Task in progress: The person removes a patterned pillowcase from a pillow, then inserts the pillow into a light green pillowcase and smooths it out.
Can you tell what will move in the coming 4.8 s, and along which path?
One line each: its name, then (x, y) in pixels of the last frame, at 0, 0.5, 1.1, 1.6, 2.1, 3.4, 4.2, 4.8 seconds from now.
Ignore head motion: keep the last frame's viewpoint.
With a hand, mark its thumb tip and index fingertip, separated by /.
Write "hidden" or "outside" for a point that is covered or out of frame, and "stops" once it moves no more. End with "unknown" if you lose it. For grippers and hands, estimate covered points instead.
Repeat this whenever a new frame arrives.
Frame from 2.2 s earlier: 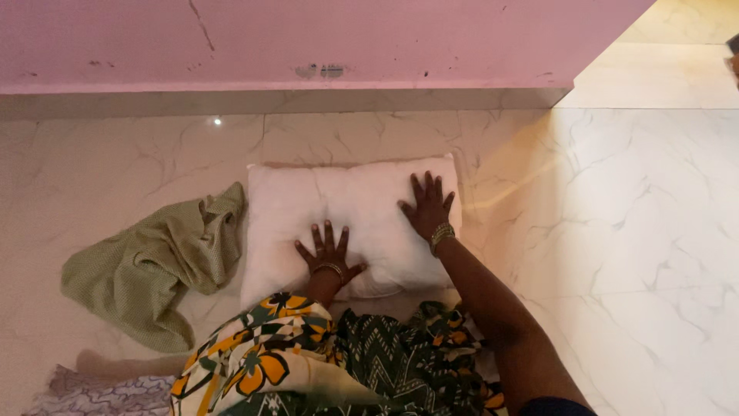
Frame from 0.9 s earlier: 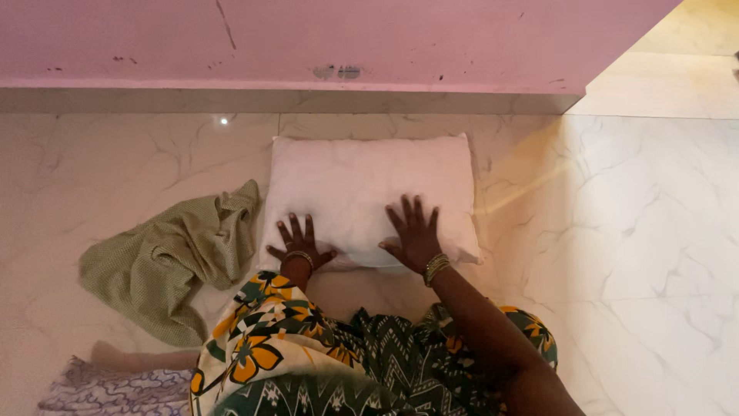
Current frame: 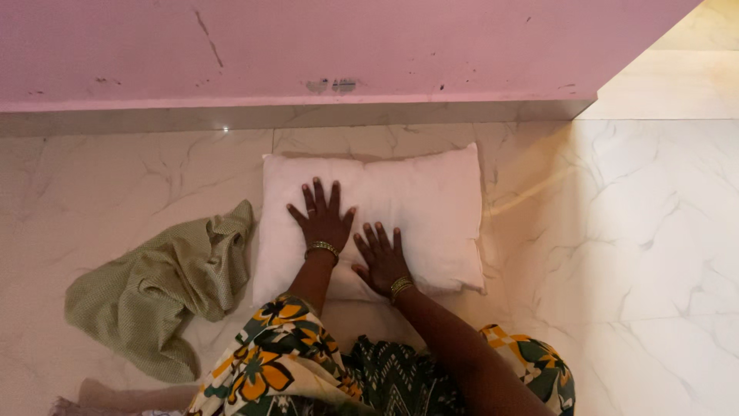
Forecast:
left hand: (351, 208)/(332, 182) (353, 216)/(338, 190) (362, 179)/(346, 162) (379, 199)/(367, 171) (383, 195)/(369, 168) (325, 192)/(304, 171) (339, 232)/(319, 207) (357, 237)/(335, 204)
right hand: (353, 266)/(357, 233) (366, 203)/(378, 177) (388, 194)/(398, 170) (389, 194)/(399, 166) (415, 182)/(433, 162) (387, 221)/(401, 193) (376, 252)/(381, 216) (368, 263)/(370, 231)

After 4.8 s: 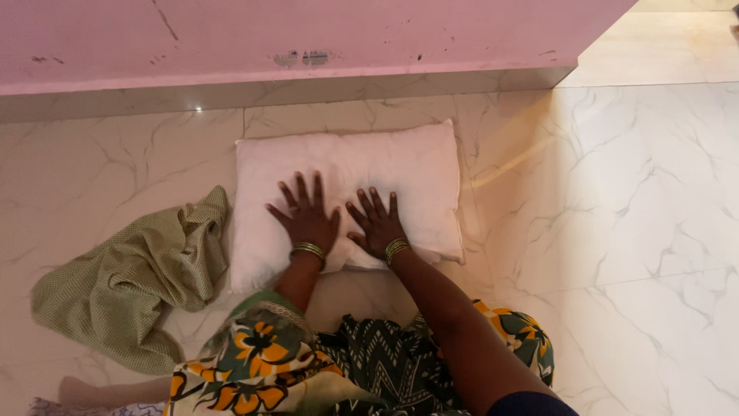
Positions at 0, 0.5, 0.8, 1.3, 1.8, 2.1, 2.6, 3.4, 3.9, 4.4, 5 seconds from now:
white pillow: (346, 201) (346, 201) (346, 201) (349, 191) (350, 196) (353, 143) (348, 192) (344, 201) stops
left hand: (336, 210)/(311, 176) (345, 228)/(329, 200) (346, 228)/(331, 199) (239, 175)/(240, 170) (250, 190)/(243, 194) (226, 172)/(223, 159) (253, 198)/(239, 190) (330, 211)/(311, 184) (329, 223)/(308, 196) (310, 157)/(288, 137) (311, 163)/(294, 150)
right hand: (349, 236)/(349, 203) (372, 233)/(373, 201) (398, 204)/(414, 176) (429, 179)/(442, 161) (453, 174)/(450, 178) (482, 156)/(481, 148) (454, 182)/(452, 175) (386, 211)/(399, 179) (386, 219)/(400, 188) (358, 162)/(373, 134) (349, 164)/(364, 141)

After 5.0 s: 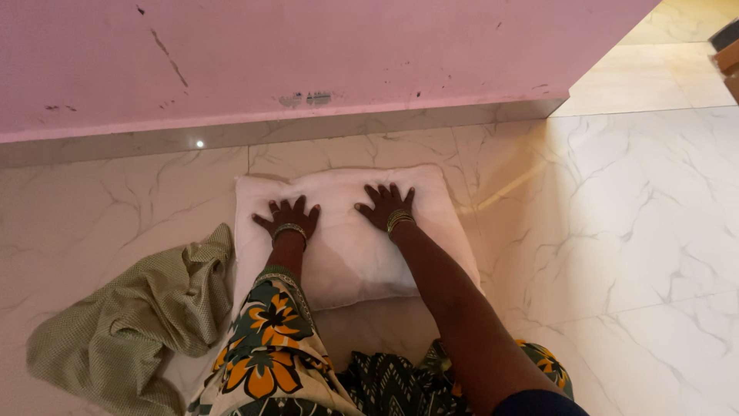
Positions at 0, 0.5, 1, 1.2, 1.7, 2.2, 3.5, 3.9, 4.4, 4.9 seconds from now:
left hand: (318, 208)/(300, 196) (327, 208)/(307, 182) (379, 237)/(365, 208) (380, 232)/(365, 207) (346, 245)/(329, 218) (324, 276)/(301, 252) (286, 268)/(260, 250) (292, 267)/(269, 249) (305, 210)/(283, 187) (316, 209)/(298, 188)
right hand: (356, 207)/(369, 184) (369, 209)/(382, 184) (395, 217)/(413, 192) (394, 214)/(412, 190) (391, 221)/(407, 195) (372, 266)/(383, 233) (318, 296)/(316, 260) (320, 294)/(317, 262) (323, 292)/(320, 259) (321, 283)/(320, 252)

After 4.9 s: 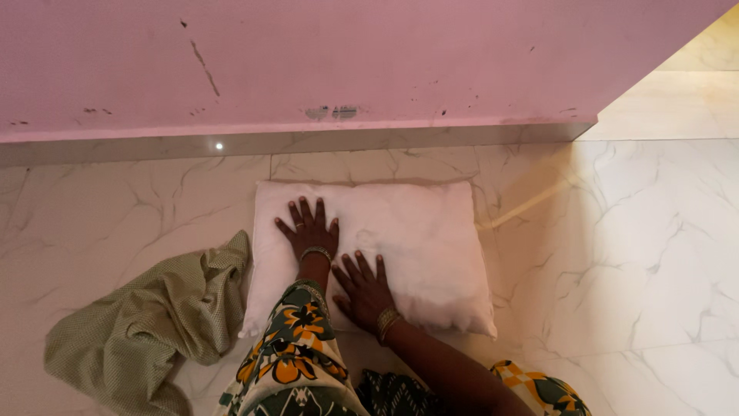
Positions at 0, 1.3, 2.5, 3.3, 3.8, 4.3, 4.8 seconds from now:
left hand: (334, 220)/(318, 198) (359, 235)/(346, 209) (347, 301)/(331, 268) (294, 278)/(282, 249) outside/(123, 406) outside/(150, 407) (242, 313)/(231, 298)
right hand: (336, 297)/(337, 265) (373, 230)/(379, 199) (421, 257)/(434, 228) outside outside outside (468, 322)/(458, 317)

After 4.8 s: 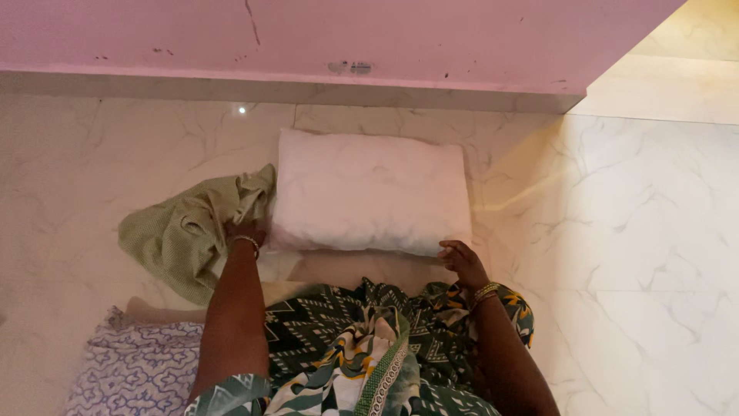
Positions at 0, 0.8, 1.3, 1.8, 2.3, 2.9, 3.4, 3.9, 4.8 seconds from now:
light green pillowcase: (196, 229) (253, 123) (344, 184) (342, 188) (332, 193) (344, 191) (342, 192) (337, 192) (344, 192)
left hand: (266, 227)/(257, 216) (226, 138)/(227, 125) (326, 222)/(318, 221) (300, 202)/(305, 203) (298, 202)/(302, 204) (291, 212)/(288, 210) (254, 194)/(282, 184) (293, 215)/(289, 196) (269, 193)/(288, 192)
right hand: (448, 249)/(441, 246) (354, 224)/(344, 224) (443, 201)/(446, 191) (413, 200)/(412, 201) (391, 199)/(391, 196) (431, 178)/(428, 176) (433, 183)/(427, 183) (417, 192)/(410, 190) (420, 189)/(410, 185)

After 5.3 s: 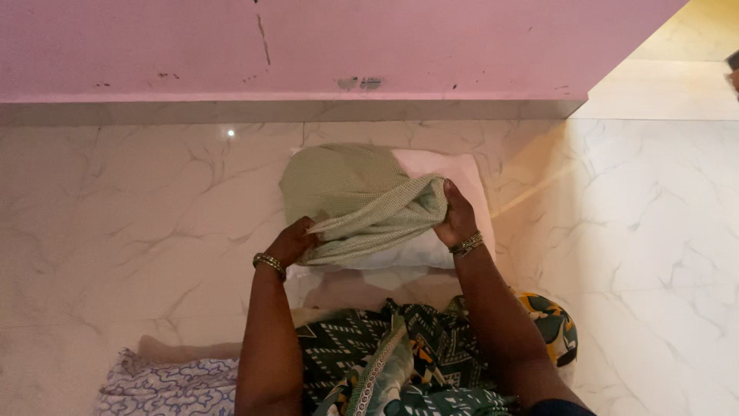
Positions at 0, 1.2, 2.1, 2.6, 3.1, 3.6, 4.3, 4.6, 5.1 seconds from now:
white pillow: (390, 209) (390, 209) (390, 209) (390, 209) (390, 209) (391, 199) (374, 212) (376, 205) (378, 199)
light green pillowcase: (360, 208) (349, 217) (358, 220) (335, 210) (246, 189) (249, 196) (242, 202) (250, 190) (264, 183)
left hand: (322, 234)/(313, 224) (287, 210)/(287, 200) (297, 212)/(306, 214) (273, 201)/(273, 192) (214, 212)/(207, 210) (256, 201)/(256, 210) (271, 210)/(264, 197) (287, 218)/(272, 189) (314, 215)/(320, 199)
right hand: (448, 184)/(431, 180) (416, 210)/(410, 207) (430, 190)/(412, 191) (399, 175)/(393, 176) (285, 139)/(285, 127) (328, 230)/(313, 225) (325, 217)/(310, 203) (301, 213)/(291, 193) (317, 234)/(304, 219)

